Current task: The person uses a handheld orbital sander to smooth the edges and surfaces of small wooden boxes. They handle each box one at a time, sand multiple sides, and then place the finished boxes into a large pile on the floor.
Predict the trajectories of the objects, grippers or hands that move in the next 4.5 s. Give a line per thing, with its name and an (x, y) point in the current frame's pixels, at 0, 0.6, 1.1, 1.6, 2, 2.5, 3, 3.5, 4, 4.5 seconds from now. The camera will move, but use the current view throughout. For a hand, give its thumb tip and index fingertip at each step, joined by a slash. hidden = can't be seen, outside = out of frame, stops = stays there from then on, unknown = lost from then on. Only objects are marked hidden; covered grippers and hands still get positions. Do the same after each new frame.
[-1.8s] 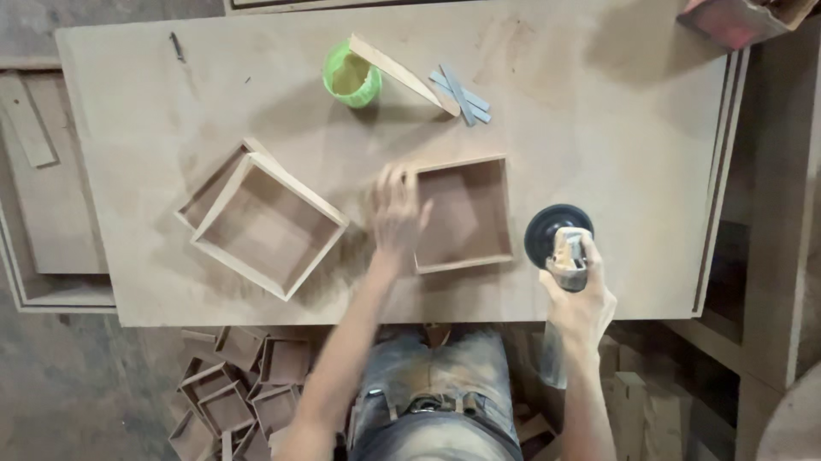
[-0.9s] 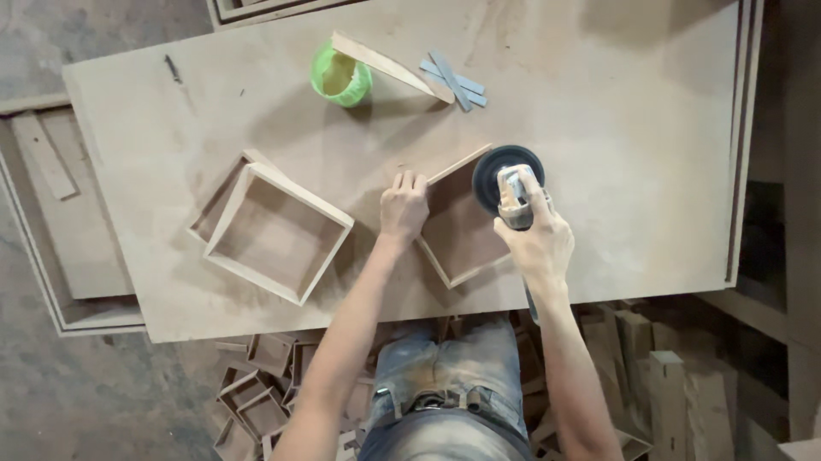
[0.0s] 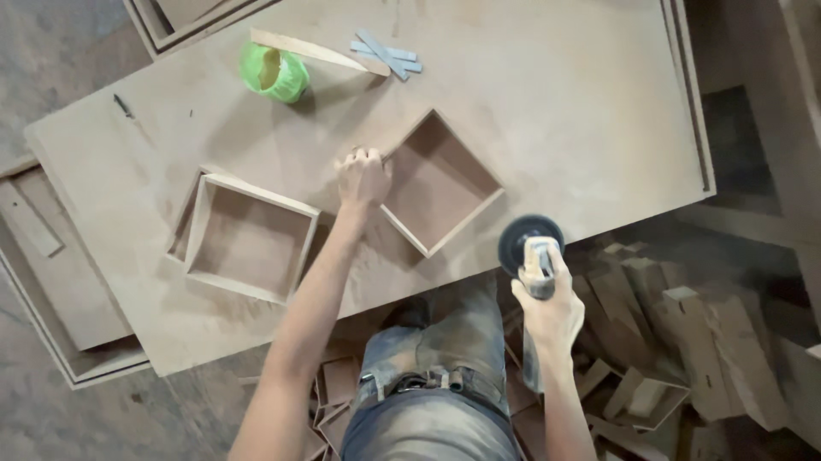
handheld sander with black disc: (538, 266) (464, 242) (427, 224) (471, 241) (527, 253) (495, 265) (529, 218) (627, 207) (667, 224) (541, 200)
small shallow wooden box: (434, 181) (469, 153) (469, 154) (467, 151) (466, 151) (470, 147) (462, 154) (459, 155) (468, 137) (462, 163)
left hand: (385, 160)/(375, 162) (425, 137)/(410, 146) (426, 143)/(413, 146) (426, 141)/(412, 143) (419, 138)/(413, 139) (418, 113)/(420, 108) (418, 118)/(418, 116) (431, 135)/(425, 118) (428, 143)/(428, 148) (430, 220)/(418, 232)
right hand: (514, 279)/(554, 246) (455, 265)/(469, 222) (426, 251)/(422, 206) (462, 264)/(475, 218) (511, 275)/(538, 232) (489, 290)/(497, 249) (527, 245)/(530, 198) (600, 224)/(646, 185) (633, 244)/(702, 203) (528, 226)/(551, 170)

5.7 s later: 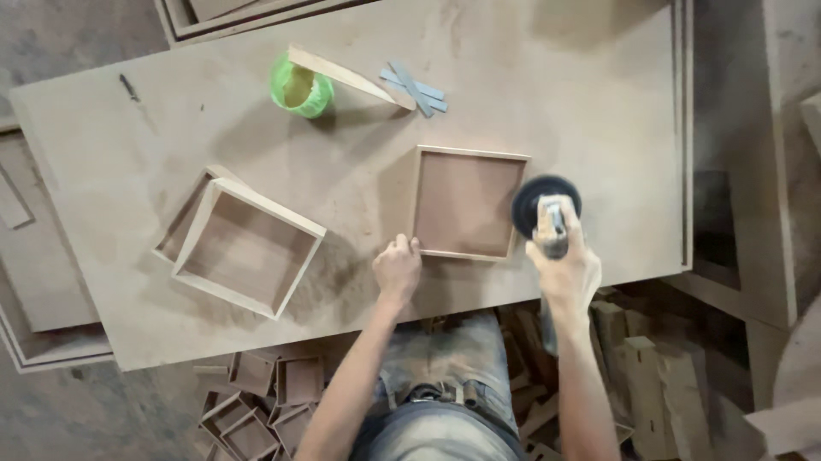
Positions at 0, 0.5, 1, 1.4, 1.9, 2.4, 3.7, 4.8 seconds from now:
handheld sander with black disc: (552, 224) (555, 286) (467, 174) (511, 180) (549, 239) (519, 320) (546, 266) (629, 389)
small shallow wooden box: (468, 204) (470, 204) (480, 207) (472, 206) (471, 205) (475, 200) (476, 205) (489, 243)
left hand: (415, 243)/(403, 247) (426, 182)/(422, 182) (427, 222)/(417, 226) (422, 223)/(414, 229) (418, 219)/(409, 225) (458, 147)/(467, 120) (460, 154)/(461, 151) (458, 296)/(460, 284)
right hand: (529, 244)/(566, 203) (532, 299)/(572, 268) (455, 200)/(471, 150) (495, 204)/(519, 156) (530, 257)/(565, 218) (498, 340)/(531, 308) (536, 291)/(556, 252) (599, 388)/(664, 383)

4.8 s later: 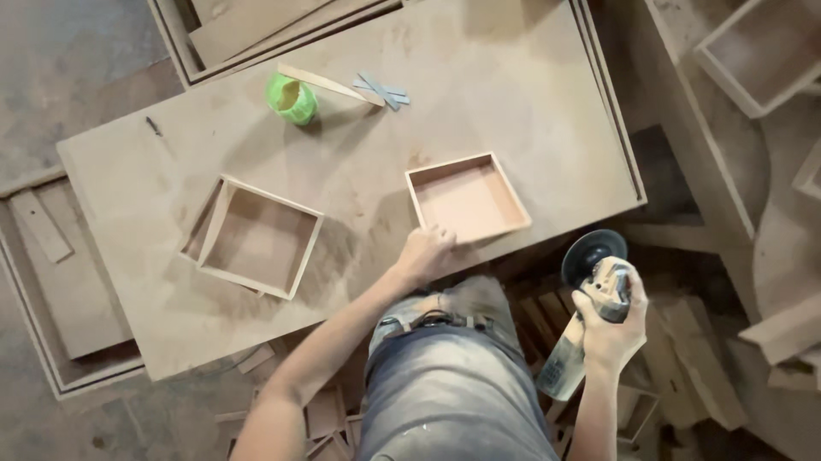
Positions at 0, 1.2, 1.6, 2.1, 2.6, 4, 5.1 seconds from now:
handheld sander with black disc: (602, 286) (681, 356) (676, 331) (635, 227) (553, 206) (594, 235) (488, 216)
small shallow wooden box: (466, 200) outside outside hidden hidden hidden hidden
small shallow wooden box: (259, 237) (259, 237) (259, 237) (259, 237) (294, 253) (450, 204) (457, 205)
left hand: (449, 254)/(448, 243) outside outside (317, 284)/(295, 267) (332, 285)/(328, 280) (418, 256)/(380, 209) (415, 238)/(412, 230)
right hand: (578, 293)/(628, 271) (662, 349)/(703, 363) (654, 326)/(701, 330) (607, 238)/(664, 210) (529, 221)/(569, 180) (570, 256)/(613, 211) (487, 246)/(490, 190)

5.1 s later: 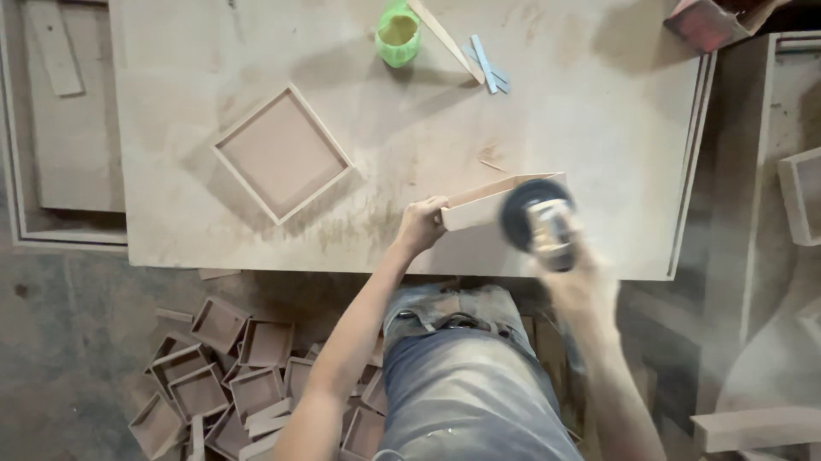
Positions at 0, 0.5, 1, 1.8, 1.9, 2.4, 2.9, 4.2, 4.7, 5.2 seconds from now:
handheld sander with black disc: (548, 230) (581, 232) (679, 303) (532, 242) (502, 234) (549, 224) (480, 231) (514, 236) (679, 318) (664, 299)
small shallow wooden box: (500, 202) (494, 202) (518, 195) (510, 196) (512, 196) (508, 202) (499, 206) (493, 203) (505, 199) (498, 173)
left hand: (445, 217)/(446, 208) (443, 218)/(446, 210) (520, 219)/(516, 170) (465, 211)/(467, 188) (469, 212)/(471, 189) (458, 208)/(460, 188) (457, 220)/(458, 199) (452, 220)/(448, 193) (466, 210)/(464, 196) (471, 135)/(469, 147)
right hand: (532, 258)/(561, 207) (569, 259)/(599, 207) (648, 307)/(714, 287) (514, 271)/(545, 212) (494, 265)/(511, 208) (542, 252)/(562, 194) (478, 259)/(480, 211) (503, 265)/(523, 216) (644, 320)/(713, 310) (630, 304)/(696, 288)

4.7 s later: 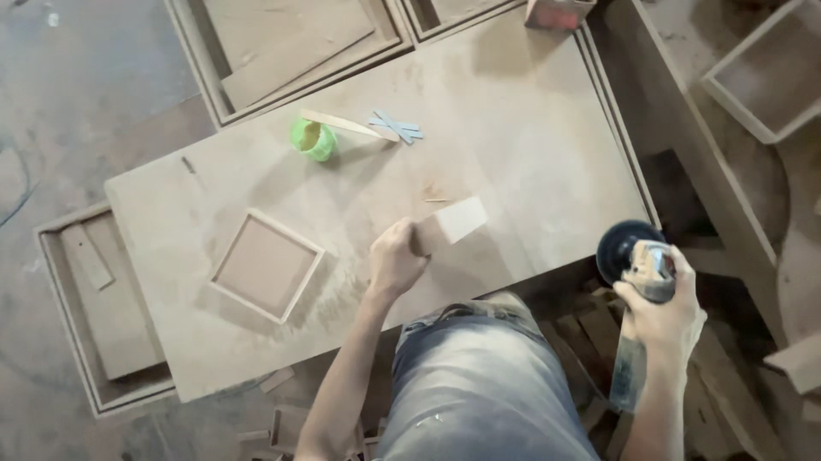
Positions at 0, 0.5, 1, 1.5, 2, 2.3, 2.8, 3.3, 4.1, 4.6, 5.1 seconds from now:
handheld sander with black disc: (645, 270) (617, 259) (599, 261) (532, 242) (411, 274) (461, 233) (430, 262) (630, 248) (454, 227) (379, 217) (496, 176)
small shallow wooden box: (446, 228) (452, 203) (439, 224) (440, 227) (442, 228) (447, 233) (441, 232) (437, 227) (430, 219) stops
left hand: (420, 250)/(412, 239) (413, 183)/(419, 192) (404, 227)/(418, 230) (385, 255)/(380, 244) (404, 256)/(403, 242) (414, 259)/(403, 245) (409, 260)/(400, 248) (409, 250)/(408, 249) (422, 264)/(411, 277) (424, 274)/(426, 281) (419, 276)/(416, 288)
right hand: (616, 285)/(672, 249) (589, 276)/(639, 237) (573, 281)/(615, 237) (520, 267)/(543, 212) (427, 299)/(402, 255) (466, 260)/(457, 204) (440, 288)/(424, 240) (602, 267)/(650, 224) (454, 250)/(451, 202) (390, 235)/(369, 202) (491, 198)/(496, 154)

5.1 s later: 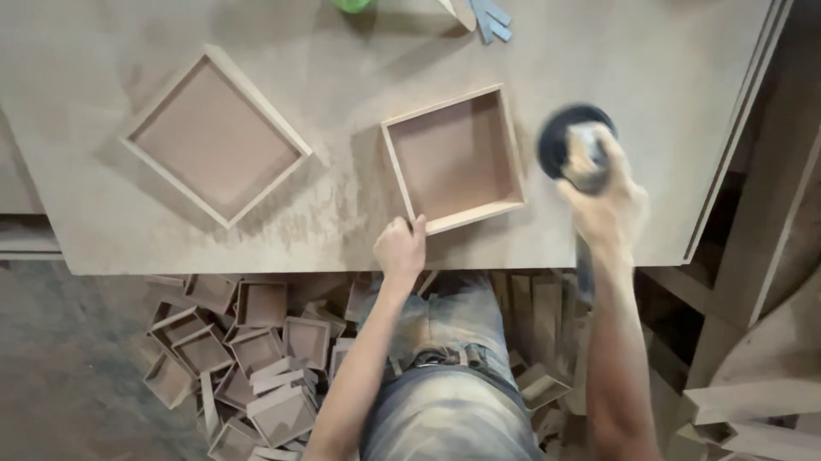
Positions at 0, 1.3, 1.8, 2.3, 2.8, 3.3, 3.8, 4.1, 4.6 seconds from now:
handheld sander with black disc: (584, 156) (597, 295) (620, 307) (569, 243) (608, 296) (598, 345) (614, 338) (653, 357) (659, 382)
small shallow wooden box: (453, 159) (456, 152) (465, 187) (458, 171) (460, 164) (459, 162) (447, 159) (502, 151) outside
left hand: (418, 218)/(408, 228) (497, 207)/(522, 188) (452, 121)/(461, 106) (399, 188)/(393, 187) (388, 149)/(380, 162) (434, 215)/(385, 168) (431, 204)/(411, 201) (456, 189)/(455, 196) outside
right hand: (561, 180)/(602, 128) (568, 303)/(620, 278) (588, 311)/(648, 291) (546, 262)/(598, 224) (574, 303)/(635, 278) (567, 346)/(626, 336) (584, 343)/(642, 330) (628, 360)/(681, 354) (640, 376)/(680, 385)

